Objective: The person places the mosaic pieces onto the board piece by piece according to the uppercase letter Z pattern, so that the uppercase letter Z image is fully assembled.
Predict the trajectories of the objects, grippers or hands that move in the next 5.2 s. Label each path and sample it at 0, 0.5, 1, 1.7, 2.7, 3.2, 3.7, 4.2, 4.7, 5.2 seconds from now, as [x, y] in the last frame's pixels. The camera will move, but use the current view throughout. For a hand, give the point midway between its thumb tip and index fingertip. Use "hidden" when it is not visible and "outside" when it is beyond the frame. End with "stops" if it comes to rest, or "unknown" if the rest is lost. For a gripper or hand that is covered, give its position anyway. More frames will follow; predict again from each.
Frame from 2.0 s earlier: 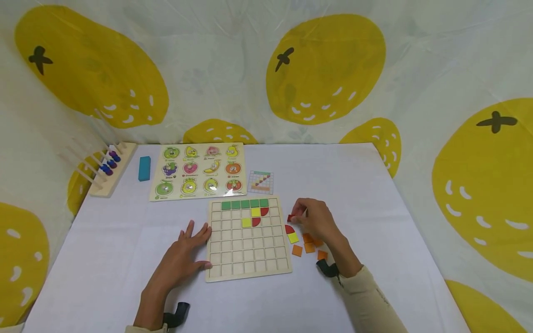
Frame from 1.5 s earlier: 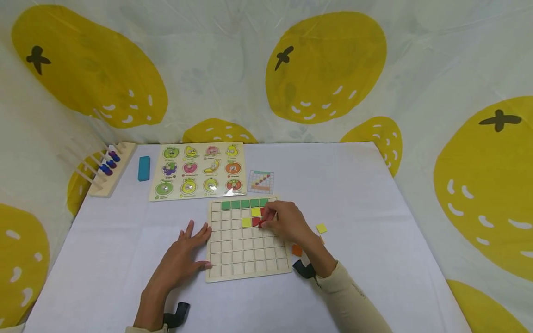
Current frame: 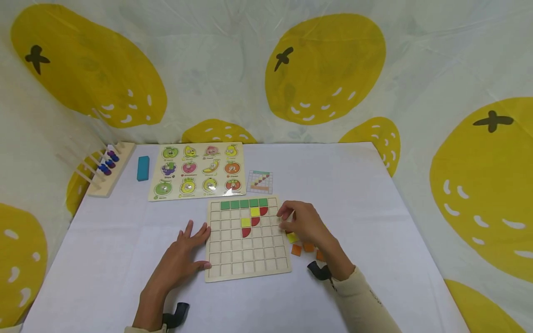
yellow square tile: [292, 237] [292, 237] [293, 240] [272, 235] [237, 234] stops
right hand: [284, 223] [297, 238] [298, 243] [277, 233] [242, 233] [239, 234] [262, 228] [295, 226] [292, 230] [294, 234]

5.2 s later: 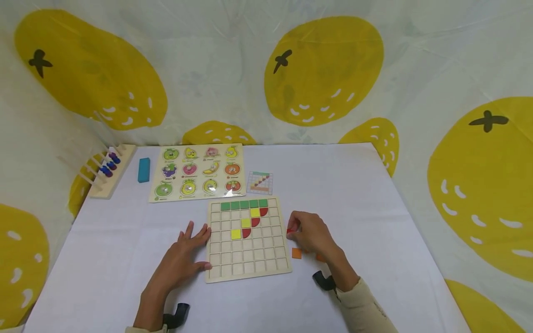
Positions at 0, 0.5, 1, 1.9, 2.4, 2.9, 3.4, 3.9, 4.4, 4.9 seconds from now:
red quarter-circle tile: [291, 229] [272, 232] [247, 237] [236, 245] stops
yellow square tile: [320, 228] [320, 228] [320, 228] [320, 228] [320, 228] [320, 228] [320, 228] [318, 227] [301, 225] [272, 230]
right hand: [294, 234] [277, 232] [252, 237] [241, 245] [256, 235] [294, 227] [323, 228] [323, 229] [308, 224] [276, 230]

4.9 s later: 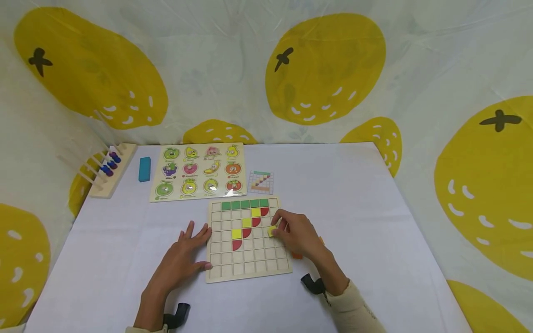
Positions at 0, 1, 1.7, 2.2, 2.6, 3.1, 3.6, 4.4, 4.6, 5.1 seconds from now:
yellow square tile: [272, 230] [226, 246] stops
orange square tile: [297, 255] [297, 255] [297, 255] [297, 255] [297, 255] [297, 255] [295, 247] [295, 246] [288, 248] [257, 252]
right hand: [277, 230] [233, 246] [230, 249] [243, 243] [278, 238] [300, 252] [299, 248] [298, 247] [292, 249] [263, 252]

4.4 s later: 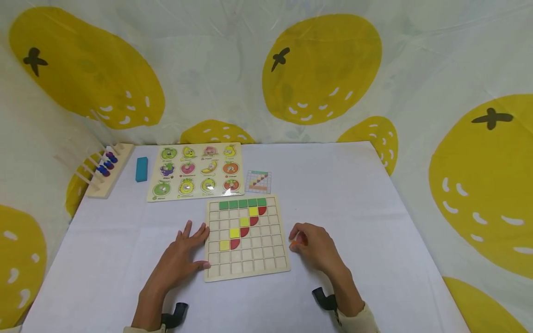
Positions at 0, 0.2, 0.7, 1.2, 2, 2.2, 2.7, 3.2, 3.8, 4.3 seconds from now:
orange square tile: [293, 244] [286, 246] [255, 251] [232, 255] [224, 256] stops
right hand: [296, 246] [290, 247] [261, 251] [238, 255] [229, 256] [233, 252] [263, 237] [300, 234] [311, 236] [306, 239]

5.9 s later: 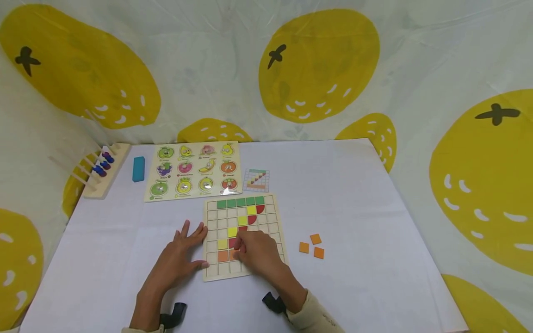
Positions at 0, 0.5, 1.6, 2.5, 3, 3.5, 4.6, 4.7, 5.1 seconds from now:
orange square tile: [304, 247] [304, 247] [305, 246] [291, 246] [263, 248] [249, 249] [245, 253] stops
right hand: [239, 254] [250, 248] [307, 245] [295, 246] [268, 247] [253, 247] [271, 239] [278, 237] [303, 235]

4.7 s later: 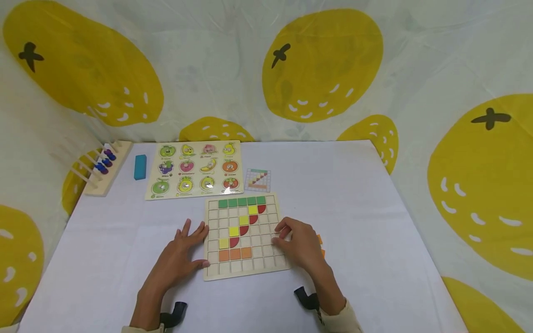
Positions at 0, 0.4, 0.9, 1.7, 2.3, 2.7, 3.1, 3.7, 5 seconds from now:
orange square tile: [320, 240] [320, 240] [320, 240] [315, 242] [280, 242] [261, 248] [257, 251] stops
orange square tile: [323, 253] [323, 253] [323, 253] [323, 253] [323, 253] [323, 253] [323, 253] hidden [309, 256]
right hand: [279, 238] [304, 235] [314, 237] [320, 243] [285, 242] [267, 246] [262, 250] [300, 242] [311, 255]

